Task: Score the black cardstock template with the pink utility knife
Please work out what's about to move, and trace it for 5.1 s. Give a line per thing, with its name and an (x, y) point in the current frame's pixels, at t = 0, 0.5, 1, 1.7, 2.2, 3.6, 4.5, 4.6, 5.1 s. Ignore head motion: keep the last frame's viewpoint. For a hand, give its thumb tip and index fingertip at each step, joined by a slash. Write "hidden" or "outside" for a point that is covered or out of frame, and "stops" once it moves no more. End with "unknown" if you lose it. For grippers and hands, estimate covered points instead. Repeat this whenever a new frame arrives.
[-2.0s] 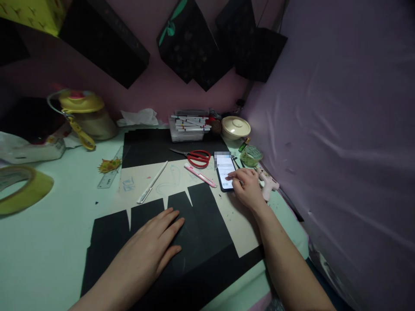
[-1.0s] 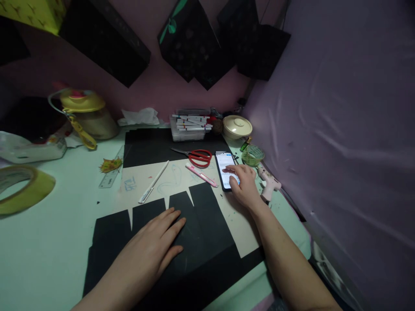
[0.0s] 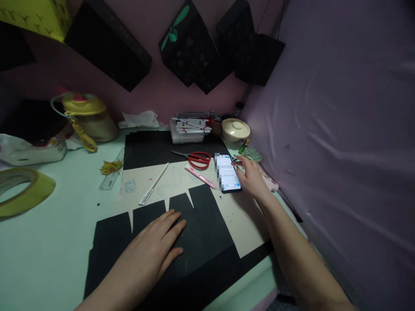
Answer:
right hand: (238, 170)/(234, 158) (230, 166)/(224, 154) (229, 167)/(223, 156) (237, 184)/(230, 173) (236, 186)/(230, 185) (243, 184)/(236, 184) (238, 167)/(231, 158) stops

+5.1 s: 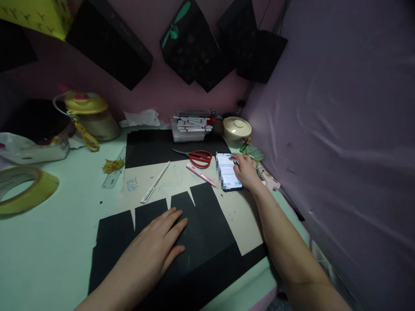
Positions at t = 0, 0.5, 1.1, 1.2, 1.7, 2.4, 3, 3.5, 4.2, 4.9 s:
black smartphone: (229, 171) (229, 171) (229, 171) (229, 171) (229, 171) (229, 168) (149, 198) (176, 214) (176, 217) (176, 218)
left hand: (181, 244)/(187, 221) (182, 244)/(187, 222) (183, 243)/(187, 221) (183, 243)/(187, 221) (182, 244)/(188, 221) (180, 230)/(176, 196) (121, 184)/(164, 179) (156, 197)/(188, 195) (157, 199)/(187, 199) (159, 201)/(188, 200)
right hand: (237, 166)/(230, 155) (237, 165)/(231, 154) (237, 164)/(231, 152) (237, 164)/(231, 153) (235, 164)/(234, 152) (223, 174)/(232, 156) (170, 208)/(176, 174) (184, 199)/(175, 174) (187, 193)/(180, 170) (191, 194)/(180, 177)

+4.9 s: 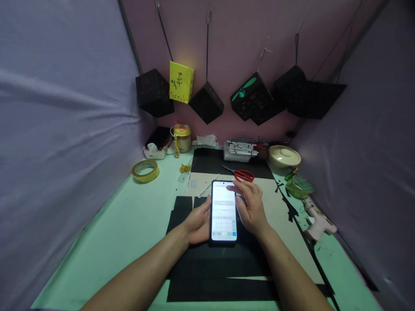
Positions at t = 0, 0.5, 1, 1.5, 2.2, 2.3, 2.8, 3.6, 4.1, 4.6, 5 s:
black smartphone: (224, 211) (223, 209) (222, 207) (222, 209) (222, 207) (222, 207) (222, 208) (222, 208) (222, 207) (221, 207) (212, 197)
right hand: (237, 197)/(232, 183) (236, 201)/(229, 189) (236, 201)/(228, 192) (237, 199)/(230, 188) (237, 200)/(228, 191) (236, 200)/(229, 191) (237, 200)/(230, 190) (235, 200)/(232, 185) (235, 201)/(230, 187) (233, 202)/(235, 183) (216, 229)/(221, 189)

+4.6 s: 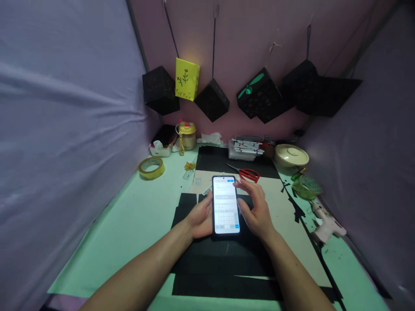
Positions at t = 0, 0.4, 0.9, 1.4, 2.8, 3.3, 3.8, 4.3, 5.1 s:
black smartphone: (226, 205) (216, 194) (217, 193) (223, 200) stops
left hand: (213, 190)/(235, 195) (207, 184)/(225, 185) (204, 185)/(229, 193) (209, 190)/(232, 198) stops
right hand: (237, 200)/(240, 181) (220, 226)/(225, 187) (224, 215)/(231, 183) (232, 206)/(233, 184) (232, 206)/(234, 185) (233, 206)/(235, 184) (235, 205)/(237, 183) (236, 203)/(237, 184) (236, 204)/(233, 189)

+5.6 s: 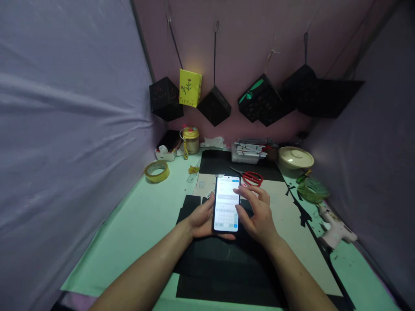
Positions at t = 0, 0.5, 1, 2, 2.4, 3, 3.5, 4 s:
black smartphone: (227, 204) (226, 203) (227, 203) (227, 203) (226, 203) (226, 203) (224, 199) (213, 188)
left hand: (214, 193)/(235, 201) (213, 193)/(235, 201) (213, 192)/(235, 201) (214, 192)/(237, 202) (213, 193)/(236, 202) (213, 192)/(236, 201) (211, 191)/(233, 197) (198, 181)/(222, 185)
right hand: (239, 205)/(237, 189) (239, 206)/(237, 190) (238, 207)/(236, 192) (242, 202)/(244, 185) (240, 203)/(241, 186) (241, 205)/(241, 187) (241, 207)/(238, 193) (237, 213)/(231, 201)

